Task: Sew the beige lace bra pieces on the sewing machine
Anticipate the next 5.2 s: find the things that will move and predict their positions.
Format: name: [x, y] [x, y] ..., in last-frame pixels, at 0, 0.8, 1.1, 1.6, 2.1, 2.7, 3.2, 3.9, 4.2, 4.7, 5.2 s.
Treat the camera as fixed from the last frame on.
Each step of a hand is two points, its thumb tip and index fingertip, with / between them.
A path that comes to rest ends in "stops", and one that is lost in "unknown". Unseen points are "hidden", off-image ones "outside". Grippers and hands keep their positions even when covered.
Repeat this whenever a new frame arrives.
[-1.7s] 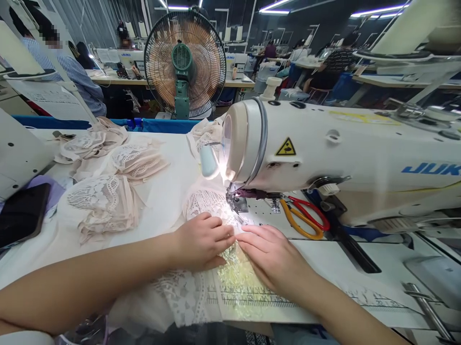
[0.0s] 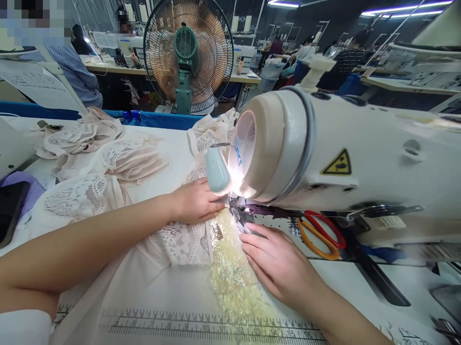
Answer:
beige lace bra piece: [191, 217] [202, 231] [209, 234] [209, 229] [209, 226] [210, 217] [207, 205] [208, 192] [214, 199] [211, 196] [211, 188]
left hand: [219, 213]/[224, 212] [219, 211]/[214, 215] [214, 224]/[214, 223] [218, 222]/[215, 224] [220, 217]/[218, 221] [219, 260]/[212, 219] [203, 250]/[207, 202] [199, 213]/[207, 183] [207, 220]/[212, 195] [227, 312]/[237, 270] [218, 279]/[231, 250]
right hand: [255, 254]/[239, 247] [213, 283]/[200, 279] [240, 268]/[230, 269] [243, 255]/[231, 249] [244, 250]/[232, 241] [257, 273]/[241, 261] [247, 255]/[232, 236] [221, 250]/[231, 217] [246, 277]/[239, 249] [281, 304]/[256, 296] [274, 283]/[247, 272]

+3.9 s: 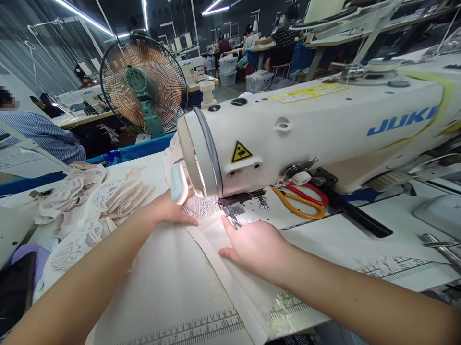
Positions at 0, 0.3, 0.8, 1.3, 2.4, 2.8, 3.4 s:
beige lace bra piece: [198, 201] [203, 207] [200, 205] [198, 198] [183, 186] [174, 180] [171, 175]
left hand: [197, 224]/[197, 193] [203, 228]/[201, 203] [245, 307]/[244, 263] [229, 278]/[233, 246] [216, 233]/[221, 238] [226, 252]/[224, 238] [213, 227]/[216, 221]
right hand: [223, 250]/[226, 217] [251, 267]/[239, 243] [289, 280]/[267, 281] [278, 263]/[254, 262] [270, 255]/[231, 225] [268, 259]/[230, 224] [241, 247]/[226, 217]

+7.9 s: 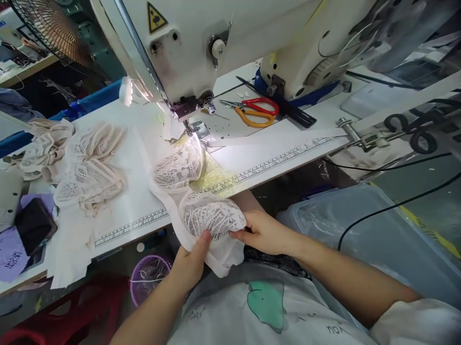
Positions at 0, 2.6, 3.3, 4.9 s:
beige lace bra piece: [189, 195] [188, 217] [192, 197] [216, 218]
right hand: [231, 237]/[234, 240] [225, 273]/[222, 264] [198, 173]/[211, 173] unknown

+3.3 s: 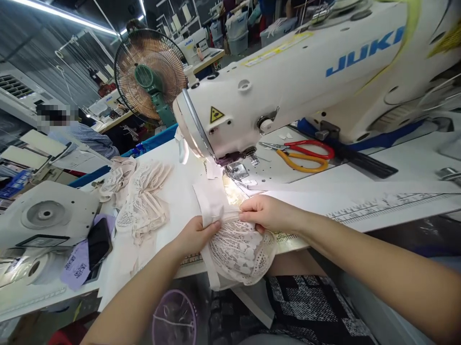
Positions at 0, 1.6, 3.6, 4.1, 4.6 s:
beige lace bra piece: [232, 244] [262, 281] [265, 248] [257, 240] [234, 238]
left hand: [223, 225]/[225, 226] [225, 209]/[210, 223] [235, 199]/[230, 181] [234, 197]/[230, 193] [236, 199]/[234, 201]

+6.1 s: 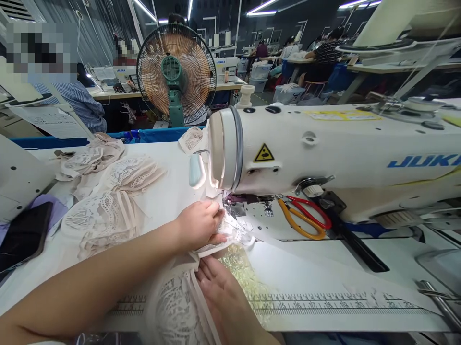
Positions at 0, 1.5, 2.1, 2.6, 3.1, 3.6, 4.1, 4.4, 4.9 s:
beige lace bra piece: [198, 257] [189, 240] [188, 236] [184, 226] [183, 231] [200, 230] [205, 229] [206, 226] [205, 218]
left hand: [227, 241]/[221, 214] [218, 231]/[226, 233] [217, 230]/[226, 227] [211, 212]/[223, 211] [206, 240]/[205, 239] [208, 211]/[205, 216] [205, 227]/[218, 214] [207, 225]/[218, 211] [211, 214]/[217, 205]
right hand: [202, 283]/[194, 251] [238, 247]/[233, 237] [238, 250]/[231, 223] [237, 249]/[231, 221] [242, 263]/[234, 252] [221, 259]/[212, 265] [236, 250]/[229, 230] [234, 245]/[228, 225] [232, 239]/[229, 220]

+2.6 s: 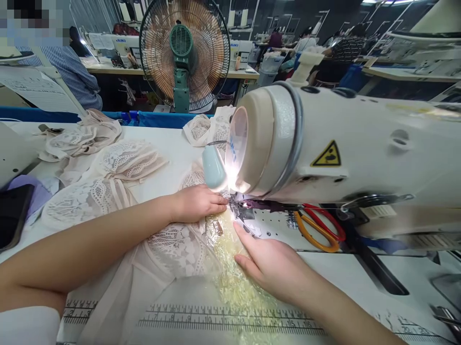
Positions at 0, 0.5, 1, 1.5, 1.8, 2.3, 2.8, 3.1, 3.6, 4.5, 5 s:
beige lace bra piece: [184, 222] [184, 230] [204, 232] [207, 228] [208, 225] [207, 216] [208, 213] [206, 201] [207, 191] [209, 195] [210, 190]
left hand: [215, 210]/[227, 210] [210, 242]/[209, 242] [213, 210]/[209, 215] [207, 226]/[221, 212] [209, 224]/[221, 210] [214, 212]/[221, 203] [214, 264]/[213, 211] [211, 251]/[211, 198] [203, 225]/[209, 186] [238, 300]/[238, 269] [227, 289]/[236, 258]
right hand: [241, 254]/[236, 222] [249, 272]/[239, 257] [228, 268]/[216, 271] [241, 254]/[233, 231] [239, 250]/[233, 226] [237, 242]/[234, 220] [260, 271]/[237, 246] [251, 257]/[234, 234] [231, 241]/[231, 215] [286, 301]/[260, 296] [274, 287]/[249, 282]

